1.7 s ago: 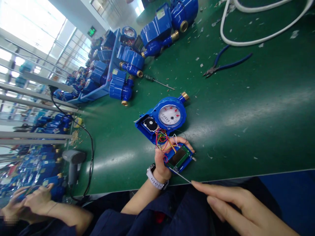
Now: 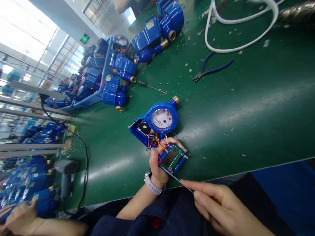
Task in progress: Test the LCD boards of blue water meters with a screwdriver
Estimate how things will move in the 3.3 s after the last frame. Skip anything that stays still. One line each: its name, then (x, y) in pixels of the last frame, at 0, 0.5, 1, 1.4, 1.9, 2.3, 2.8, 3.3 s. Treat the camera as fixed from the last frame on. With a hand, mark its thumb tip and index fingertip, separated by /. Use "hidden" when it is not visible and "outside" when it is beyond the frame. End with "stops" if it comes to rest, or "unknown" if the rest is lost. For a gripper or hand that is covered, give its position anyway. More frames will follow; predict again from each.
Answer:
right hand: (191, 186)/(177, 181) (210, 199)/(181, 181) (207, 195)/(185, 184) (211, 194)/(185, 188) (216, 201)/(189, 185) (205, 201)/(189, 181) (221, 205)/(188, 185) (217, 199)/(186, 182)

